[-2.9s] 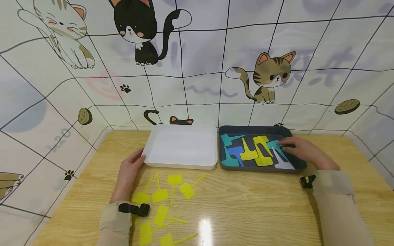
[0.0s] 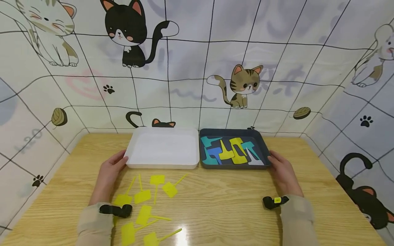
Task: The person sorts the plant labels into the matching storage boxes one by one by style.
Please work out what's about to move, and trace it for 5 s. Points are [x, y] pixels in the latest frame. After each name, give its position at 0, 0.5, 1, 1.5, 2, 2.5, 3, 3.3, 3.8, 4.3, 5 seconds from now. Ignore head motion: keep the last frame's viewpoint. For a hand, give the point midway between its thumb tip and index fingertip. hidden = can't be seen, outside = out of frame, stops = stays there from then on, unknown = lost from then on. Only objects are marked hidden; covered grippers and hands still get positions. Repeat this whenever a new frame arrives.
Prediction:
yellow plant label with thin stem: [171, 189] [171, 189] [171, 189] [171, 189] [171, 189] [174, 191] [178, 195] [176, 192] [176, 176] [176, 167] [181, 160]
left hand: [128, 153] [129, 154] [130, 152] [153, 147] [169, 176] [171, 191] [177, 195] [177, 190] [176, 171] [176, 167] [183, 162]

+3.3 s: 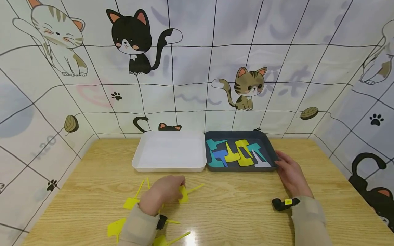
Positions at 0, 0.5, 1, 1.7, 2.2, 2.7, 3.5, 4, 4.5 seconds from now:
yellow plant label with thin stem: [184, 194] [184, 179] [183, 170] [188, 163] [195, 161] [193, 158] [196, 162] stops
left hand: [185, 193] [183, 174] [183, 170] [189, 166] [196, 161] [198, 161] [202, 170] stops

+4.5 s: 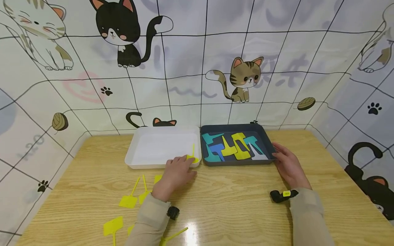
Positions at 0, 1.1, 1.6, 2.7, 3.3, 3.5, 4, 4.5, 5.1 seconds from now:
yellow plant label with thin stem: [113, 226] [113, 226] [113, 226] [113, 226] [113, 226] [113, 226] [113, 226] [113, 228] [117, 233]
left hand: [198, 166] [190, 158] [153, 156] [134, 160] [132, 167] [132, 179] [128, 210] [118, 231] [117, 234]

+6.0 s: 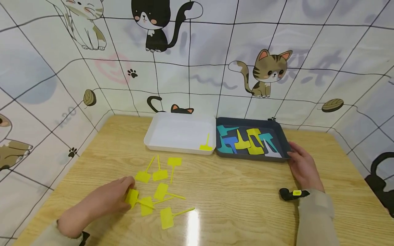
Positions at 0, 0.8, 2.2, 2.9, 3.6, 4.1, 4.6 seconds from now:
yellow plant label with thin stem: [132, 198] [156, 158] [194, 134] [195, 146] [194, 146] [193, 144] [192, 142]
left hand: [134, 199] [157, 155] [194, 134] [197, 145] [198, 147] stops

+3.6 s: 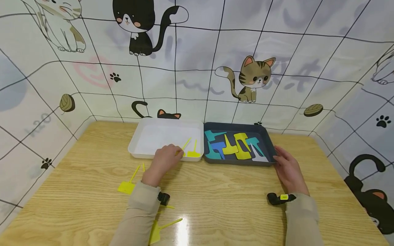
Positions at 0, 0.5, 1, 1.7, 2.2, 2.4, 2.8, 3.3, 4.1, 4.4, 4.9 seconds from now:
left hand: [185, 153] [187, 155] [187, 154] [188, 154] [188, 154] [188, 154] [185, 150] [170, 147] [137, 173] [134, 177] [131, 177]

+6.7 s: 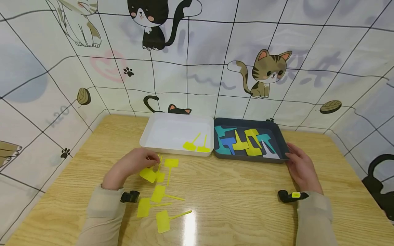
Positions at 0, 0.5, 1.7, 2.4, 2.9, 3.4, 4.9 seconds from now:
yellow plant label with thin stem: [148, 175] [161, 159] [185, 135] [188, 136] stops
left hand: [160, 164] [168, 146] [182, 128] [185, 133] [185, 137] [185, 139] [188, 131]

